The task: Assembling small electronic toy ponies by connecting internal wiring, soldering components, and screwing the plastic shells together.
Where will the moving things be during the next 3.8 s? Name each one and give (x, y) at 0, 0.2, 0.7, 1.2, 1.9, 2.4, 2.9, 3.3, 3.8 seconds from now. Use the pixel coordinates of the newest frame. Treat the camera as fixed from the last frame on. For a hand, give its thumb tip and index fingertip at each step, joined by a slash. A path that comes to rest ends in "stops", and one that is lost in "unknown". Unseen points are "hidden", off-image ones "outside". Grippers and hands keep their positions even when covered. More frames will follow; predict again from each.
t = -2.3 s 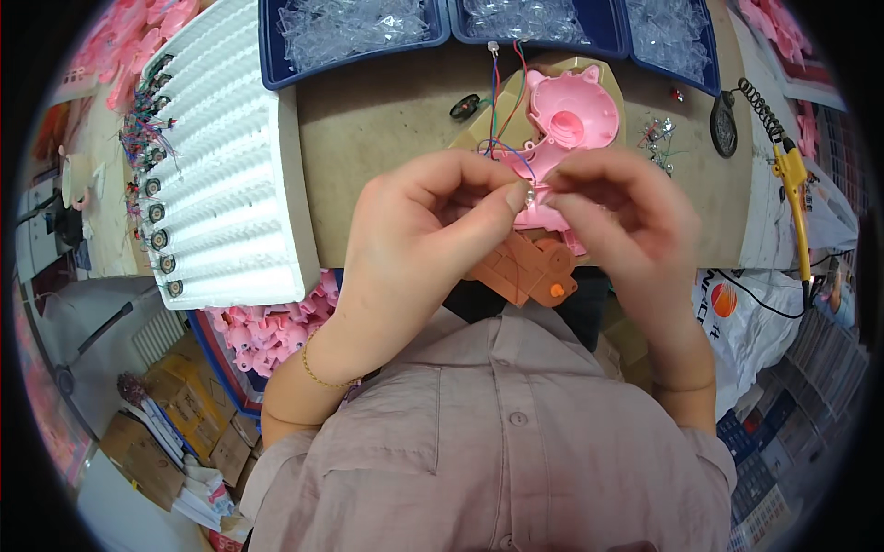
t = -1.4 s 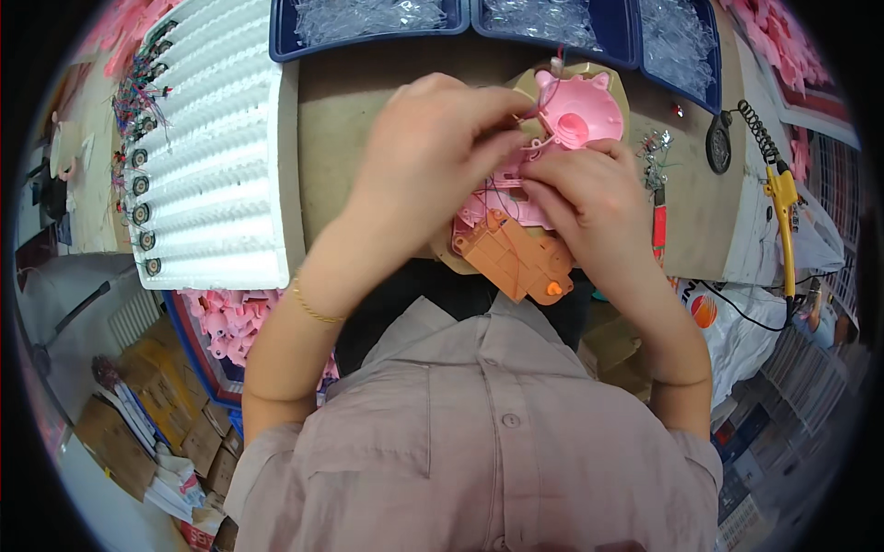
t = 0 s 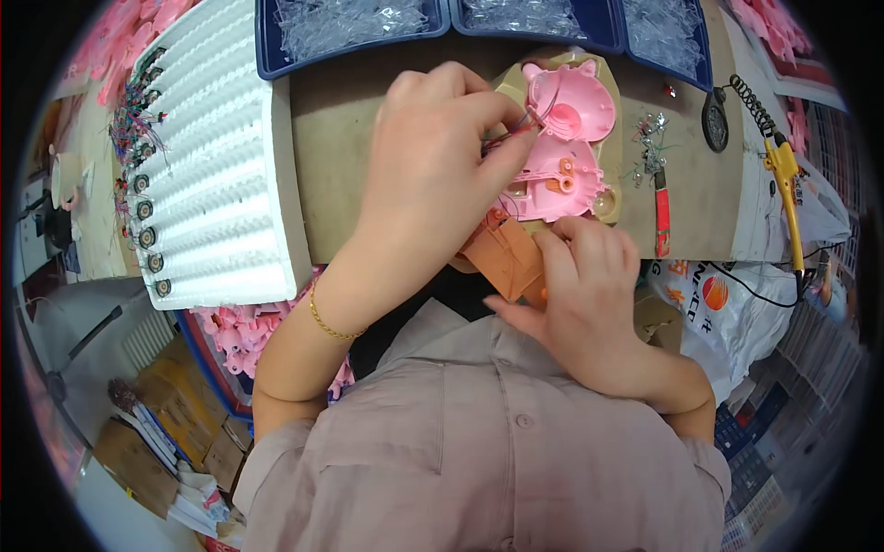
orange gearbox: (508, 257) (532, 219) (517, 194) (538, 184) (554, 182) stops
small round speaker with wire harness: (460, 97) (460, 97) (460, 97) (460, 97) (474, 88) (521, 96) (560, 105) (560, 125) (563, 125)
left hand: (520, 127)/(509, 108) (488, 94)/(490, 96) (444, 241)/(468, 200) (467, 219)/(491, 167) (491, 125)/(465, 111) (501, 190)/(519, 169) (512, 162)/(502, 145) (516, 160)/(512, 142) (510, 171)/(515, 151)
right hand: (513, 296)/(541, 230) (566, 259)/(564, 181) (566, 218)/(535, 149) (594, 209)/(599, 128) (525, 63)/(512, 52) (522, 110)/(524, 87) (546, 128)/(547, 109) (594, 139)/(569, 113) (578, 128)/(573, 111)

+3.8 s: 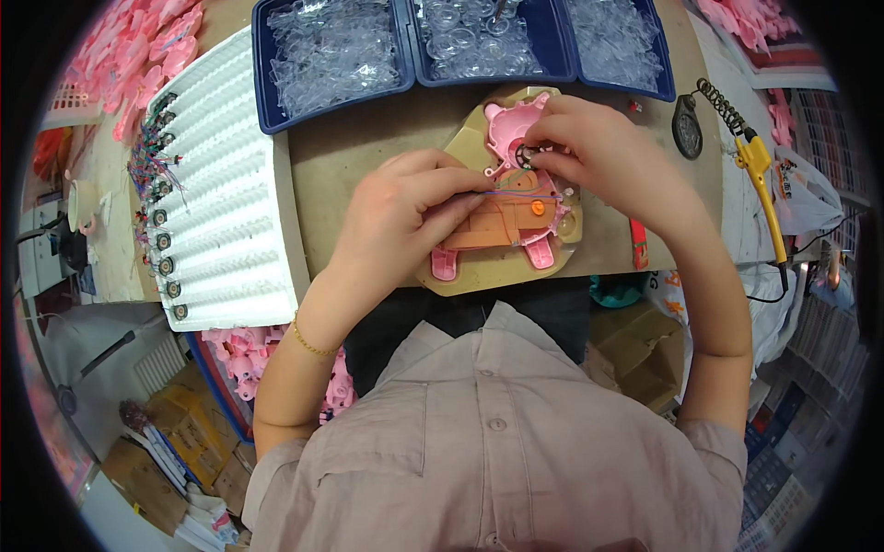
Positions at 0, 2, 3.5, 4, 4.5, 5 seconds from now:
left hand: (477, 203)/(480, 185) (493, 272)/(510, 247) (502, 271)/(517, 245) (410, 205)/(426, 123) outside outside
right hand: (542, 157)/(538, 141) (566, 217)/(561, 199) (568, 215)/(573, 197) (495, 35)/(475, 5) (509, 67)/(497, 53) (511, 62)/(500, 46)

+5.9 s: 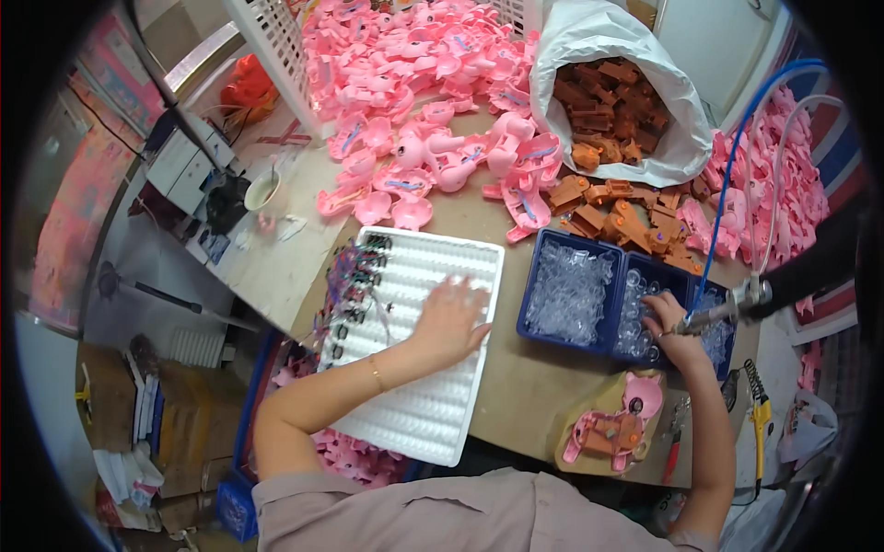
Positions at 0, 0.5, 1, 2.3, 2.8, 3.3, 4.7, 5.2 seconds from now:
pink pony shell with blue linkage: hidden hidden hidden (598, 412) (599, 421) (596, 423) (644, 437) (613, 433)
left hand: (487, 330)/(473, 285) (461, 150)/(444, 149) (348, 128)/(354, 130) (594, 435)/(591, 415) (591, 451)/(588, 429) (590, 450)/(590, 429) (586, 460)/(608, 440) (576, 474)/(597, 456)
right hand: (649, 323)/(650, 305) (647, 336)/(650, 317) (681, 420)/(684, 400) (610, 463)/(611, 455) (606, 448)/(616, 441) (604, 448)/(614, 445) (641, 450)/(633, 433) (618, 449)/(610, 408)

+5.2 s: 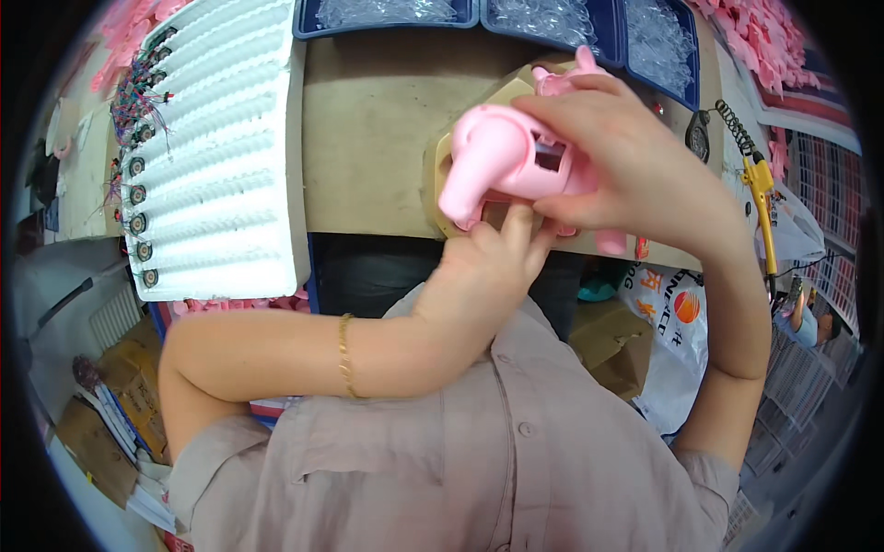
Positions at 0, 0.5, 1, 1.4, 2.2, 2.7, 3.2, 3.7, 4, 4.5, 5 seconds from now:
black hanging power screwdriver: hidden hidden hidden hidden hidden outside outside hidden (790, 48) (767, 43) (819, 141)
left hand: (498, 249)/(525, 211) (441, 210)/(453, 170) (485, 176)/(495, 133) (427, 198)/(450, 156) (521, 206)/(571, 143) (554, 202)/(568, 141) (565, 195)/(572, 138) (587, 190)/(580, 119) (591, 187)/(590, 108) (590, 189)/(587, 112) (556, 168)/(582, 109)
right hand: (559, 192)/(518, 112) (565, 209)/(522, 124) (569, 211)/(523, 123) (565, 206)/(516, 129) (558, 240)/(542, 256) (539, 49)/(556, 64) (633, 28)/(627, 55) unknown

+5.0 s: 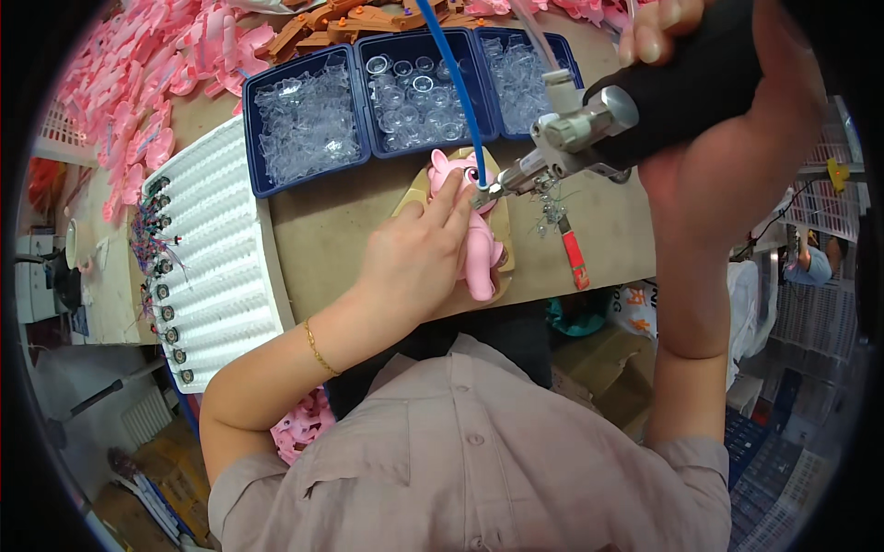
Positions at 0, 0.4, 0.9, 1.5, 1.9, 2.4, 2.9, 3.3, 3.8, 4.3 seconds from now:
black hanging power screwdriver: (649, 110) (617, 98) (687, 207) (695, 45) (603, 85) (623, 11) (574, 23) (636, 103) (591, 117) (397, 87)
left hand: (460, 246)/(465, 192) (457, 248)/(462, 190) (461, 239)/(474, 189) (321, 118)/(323, 115) (323, 108)/(316, 103) (290, 82)/(286, 89) (280, 185)/(280, 184) (426, 353)/(420, 352) (438, 361)/(434, 350) (363, 293)/(378, 277)

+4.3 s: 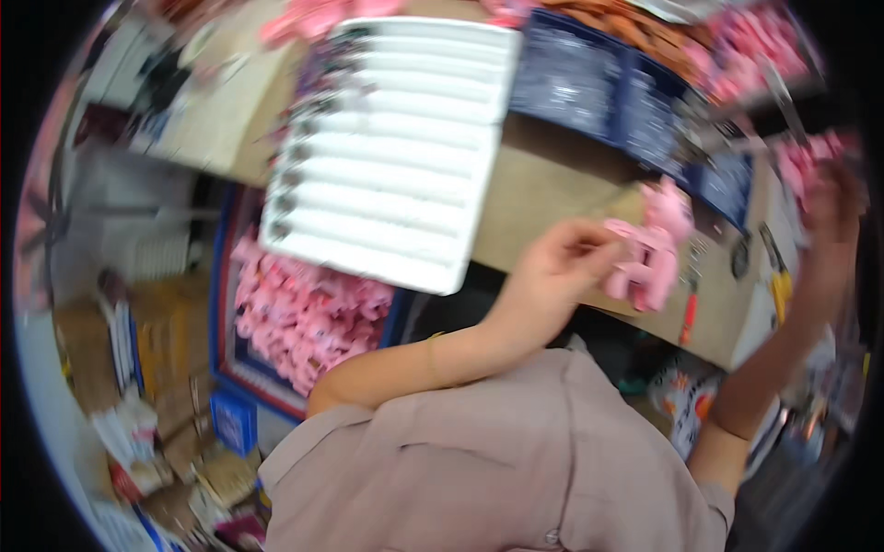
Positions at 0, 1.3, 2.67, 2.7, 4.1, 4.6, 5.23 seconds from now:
pink pony shell, inner-mount half: hidden hidden (527, 250) (520, 252) (462, 229) hidden hidden
pink pony shell with blue linkage: (649, 248) (633, 230) (574, 241) (571, 243) (489, 304) hidden hidden
left hand: (616, 252)/(620, 247) (612, 280)/(633, 249) (605, 311)/(600, 260) (602, 314)/(596, 261) (445, 362)/(469, 272) (418, 157)/(397, 106) (414, 127)/(409, 90)

